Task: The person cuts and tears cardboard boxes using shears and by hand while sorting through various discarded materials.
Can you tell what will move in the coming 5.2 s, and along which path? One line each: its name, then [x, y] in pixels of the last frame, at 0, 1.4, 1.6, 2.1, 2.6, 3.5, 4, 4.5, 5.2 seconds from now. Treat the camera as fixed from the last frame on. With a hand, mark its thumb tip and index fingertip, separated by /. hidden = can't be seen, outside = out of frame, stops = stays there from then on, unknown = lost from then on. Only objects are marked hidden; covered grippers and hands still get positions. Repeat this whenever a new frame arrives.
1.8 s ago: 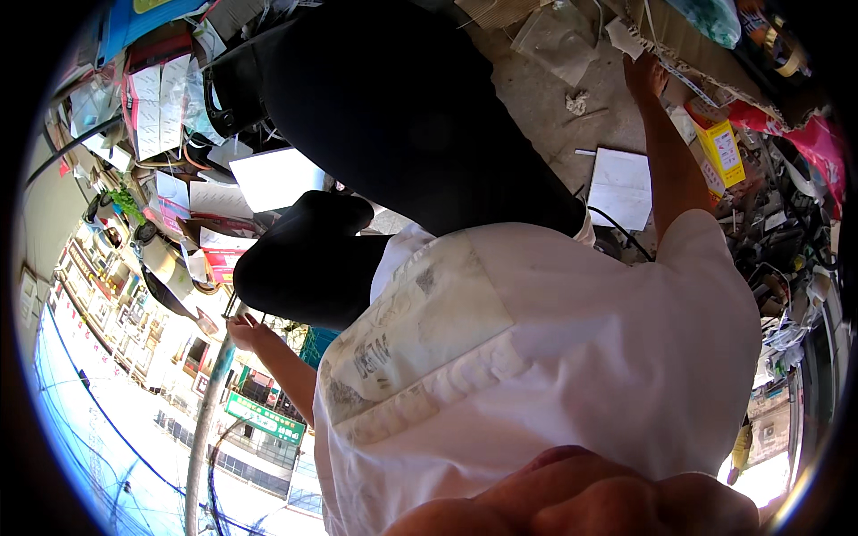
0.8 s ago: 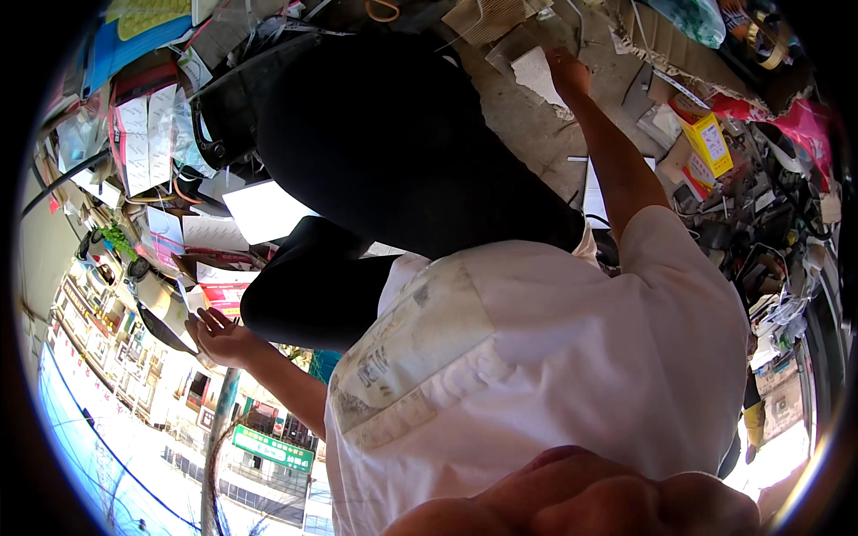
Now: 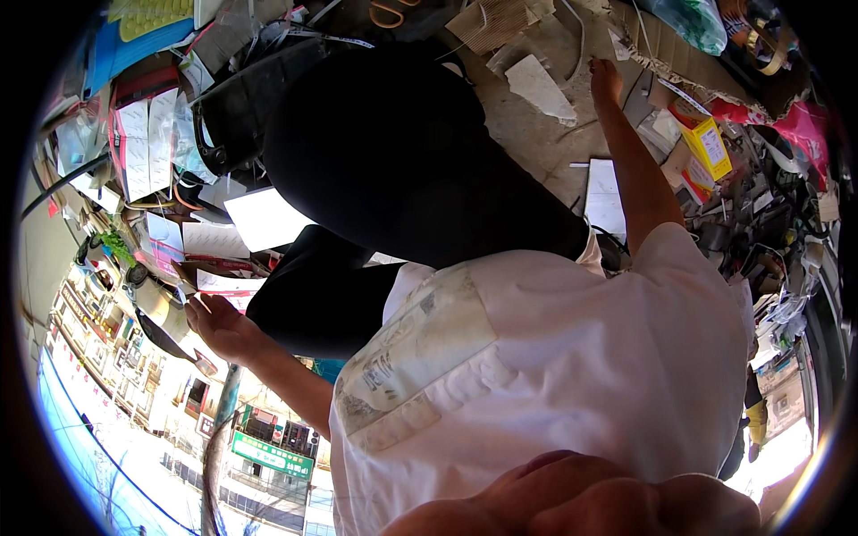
thin wire: hidden [488, 149] [421, 190] [437, 167] hidden hidden hidden hidden hidden
left hand: [197, 309]/[187, 298] [395, 211]/[389, 218] [387, 201]/[384, 211] [414, 195]/[407, 199] [235, 217]/[227, 220] [220, 212]/[214, 205] [180, 233]/[178, 224] [195, 226]/[192, 217] [205, 215]/[195, 210]
right hand: [590, 60]/[590, 61] [659, 46]/[631, 46] [655, 77]/[671, 44] [455, 187]/[449, 177] [652, 53]/[656, 53] [710, 51]/[708, 40] [495, 68]/[490, 56] outside outside

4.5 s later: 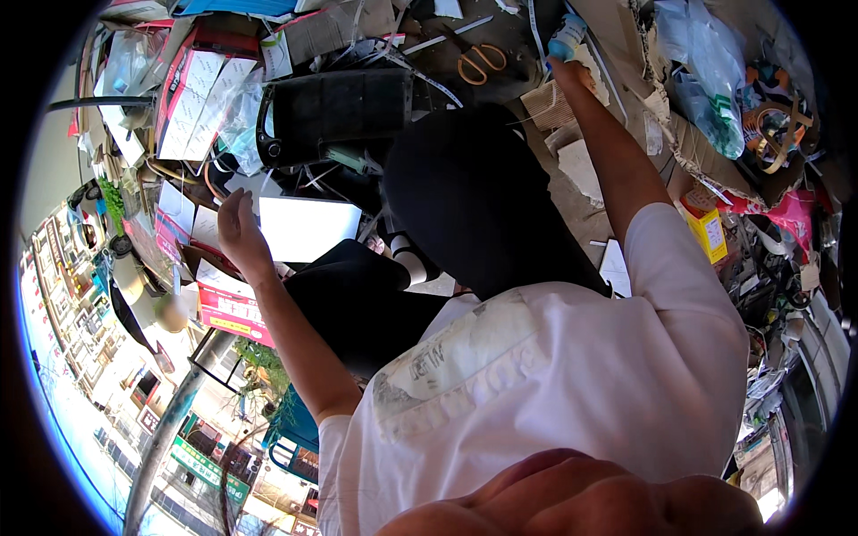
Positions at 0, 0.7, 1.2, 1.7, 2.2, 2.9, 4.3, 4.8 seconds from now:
light blue plastic bottle: [567, 38] [525, 32] [226, 95] [277, 353] [438, 377] [502, 382] [504, 402] hidden
left hand: [244, 199]/[242, 189] [263, 191]/[253, 181] [241, 211]/[176, 234] [282, 345]/[275, 355] [452, 352]/[441, 366] [509, 365]/[513, 365] [514, 382]/[504, 379] [448, 363]/[436, 361]
right hand: [548, 58]/[573, 68] [531, 30]/[516, 47] [196, 172]/[228, 185] [259, 170]/[277, 158] [309, 152]/[321, 136] [324, 153]/[332, 140] [345, 172]/[343, 161] [280, 278]/[251, 264]

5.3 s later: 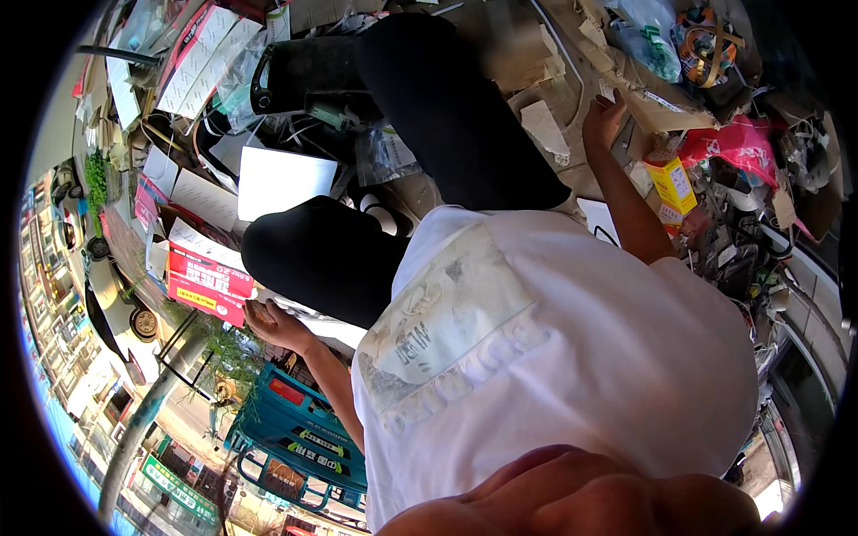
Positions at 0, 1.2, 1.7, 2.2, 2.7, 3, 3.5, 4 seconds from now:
orange-handled shears: hidden [444, 44] [444, 44] [444, 44] [444, 44] [431, 47] [440, 48] [572, 140]
brown corrugated cardboard scrap: [526, 60] [526, 60] [526, 60] [526, 60] [526, 60] [526, 60] [526, 60] [558, 100]
dark gray flexible sheet: hidden [512, 7] [491, 21] [336, 17] [283, 61] stops
left hand: [267, 302]/[247, 300] [236, 94]/[232, 90] [237, 88]/[234, 82] [237, 81]/[231, 76] [232, 91]/[224, 88] [230, 97]/[226, 96] [230, 103]/[229, 98] [233, 89]/[231, 84]
right hand: [591, 100]/[611, 92] [499, 48]/[513, 47] [489, 45]/[501, 45] outside [411, 36]/[416, 36] [431, 49]/[448, 43] [435, 50]/[450, 52] [546, 141]/[550, 147]

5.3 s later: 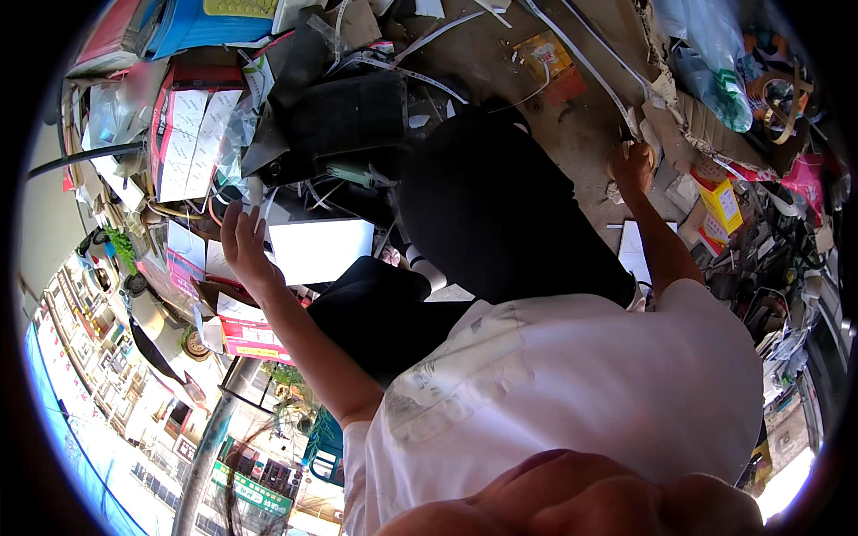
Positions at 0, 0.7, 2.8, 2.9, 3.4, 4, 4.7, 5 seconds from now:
orange-handled shears: [635, 147] [472, 4] [328, 39] [343, 25] [300, 77] [267, 114] [269, 137] [267, 148]
small white plastic panel: hidden [389, 11] [358, 335] [358, 335] [358, 335] [358, 335] hidden hidden
large white rectangular panel: [320, 251] [320, 251] [320, 251] [320, 251] [318, 249] [296, 308] [357, 355] [360, 335]
left hand: [240, 216]/[234, 202] [291, 153]/[277, 145] [348, 319]/[351, 313] [332, 298]/[337, 298] [290, 235]/[272, 225] [286, 315]/[277, 313] [390, 384]/[391, 380] [378, 360]/[387, 354]
right hand: [618, 149]/[636, 147] [452, 13]/[452, 5] [324, 52]/[332, 41] [332, 42]/[343, 35] [300, 105]/[309, 81] [269, 135]/[277, 108] [275, 154]/[279, 132] [269, 162]/[279, 146]

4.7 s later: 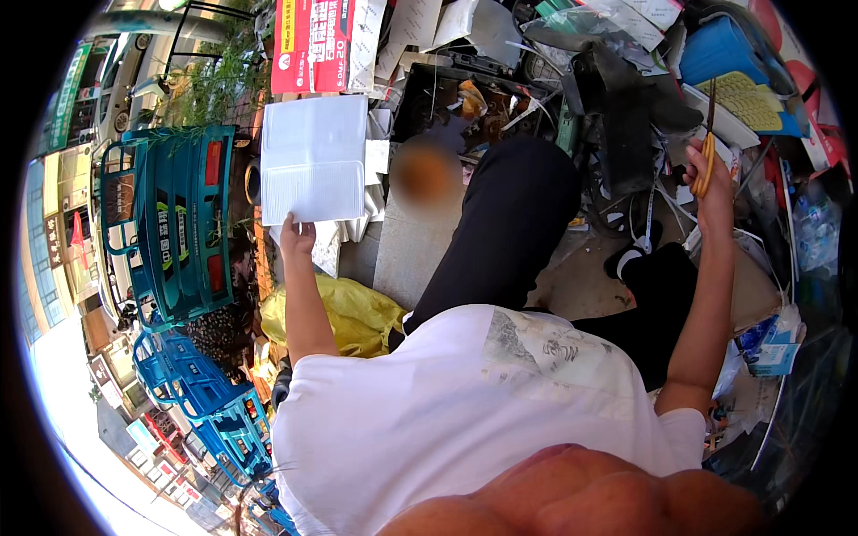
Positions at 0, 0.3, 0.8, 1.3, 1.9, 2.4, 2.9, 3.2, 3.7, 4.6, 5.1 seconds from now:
orange-handled shears: [706, 153] [702, 151] [734, 168] [752, 207] [753, 209] [747, 204] [745, 205] [748, 211] [754, 221] stops
dark gray flexible sheet: [633, 87] [633, 87] [633, 87] [645, 93] [597, 50] [589, 13] [548, 76] [579, 103] stops
large white rectangular panel: [314, 159] [339, 156] [376, 130] [376, 130] [376, 130] [376, 130] hidden hidden hidden hidden hidden
left hand: [288, 213]/[293, 211] [315, 186]/[319, 194] [610, 4]/outside [603, 68]/[611, 52] [606, 29]/[606, 17] outside [505, 31]/[500, 18] [592, 25]/[588, 14] [641, 11]/[637, 15] outside [655, 33]/[669, 7]
right hand: [691, 147]/[689, 141] [689, 142]/[684, 141] [738, 148]/[723, 159] [762, 189]/[747, 187] [762, 192]/[747, 185] [755, 186]/[740, 180] [752, 186]/[738, 185] [755, 197]/[740, 196] [759, 211]/[744, 207] [752, 210]/[738, 209] [751, 210]/[738, 209]

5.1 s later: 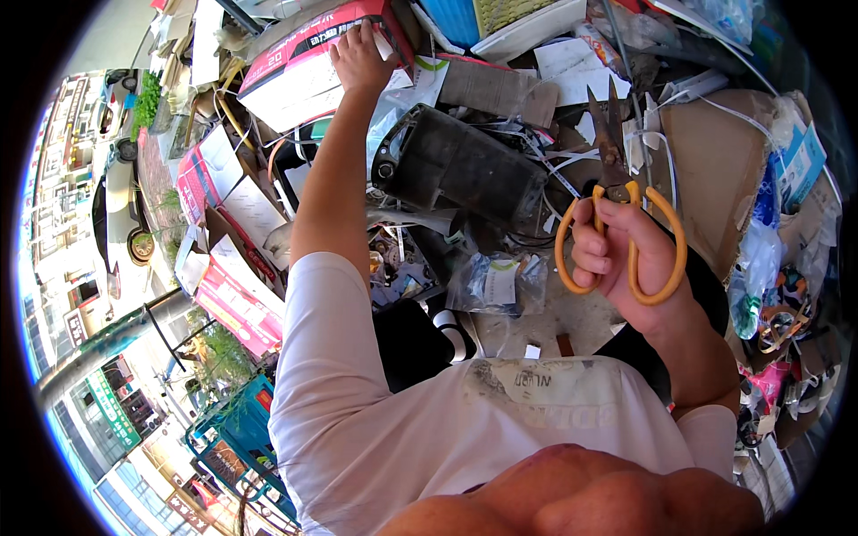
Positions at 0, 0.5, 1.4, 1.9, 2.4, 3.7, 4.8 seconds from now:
orange-handled shears: [618, 208] [616, 211] [623, 211] [625, 208] [622, 211] [627, 214] [594, 152]
red and white cardboard box: [322, 64] [315, 64] [321, 59] [322, 60] [321, 73] [332, 75] [284, 239]
left hand: [393, 54]/[368, 20] [415, 88]/[393, 51] [385, 49]/[360, 32] [381, 26]/[358, 6] [381, 33]/[359, 6] [378, 60]/[370, 7] [356, 211]/[345, 198]
right hand: [606, 200]/[586, 220] [598, 196]/[581, 216] [598, 206]/[582, 228] [600, 202]/[598, 238] [604, 200]/[585, 221] [607, 208]/[603, 241] [572, 135]/[561, 153]

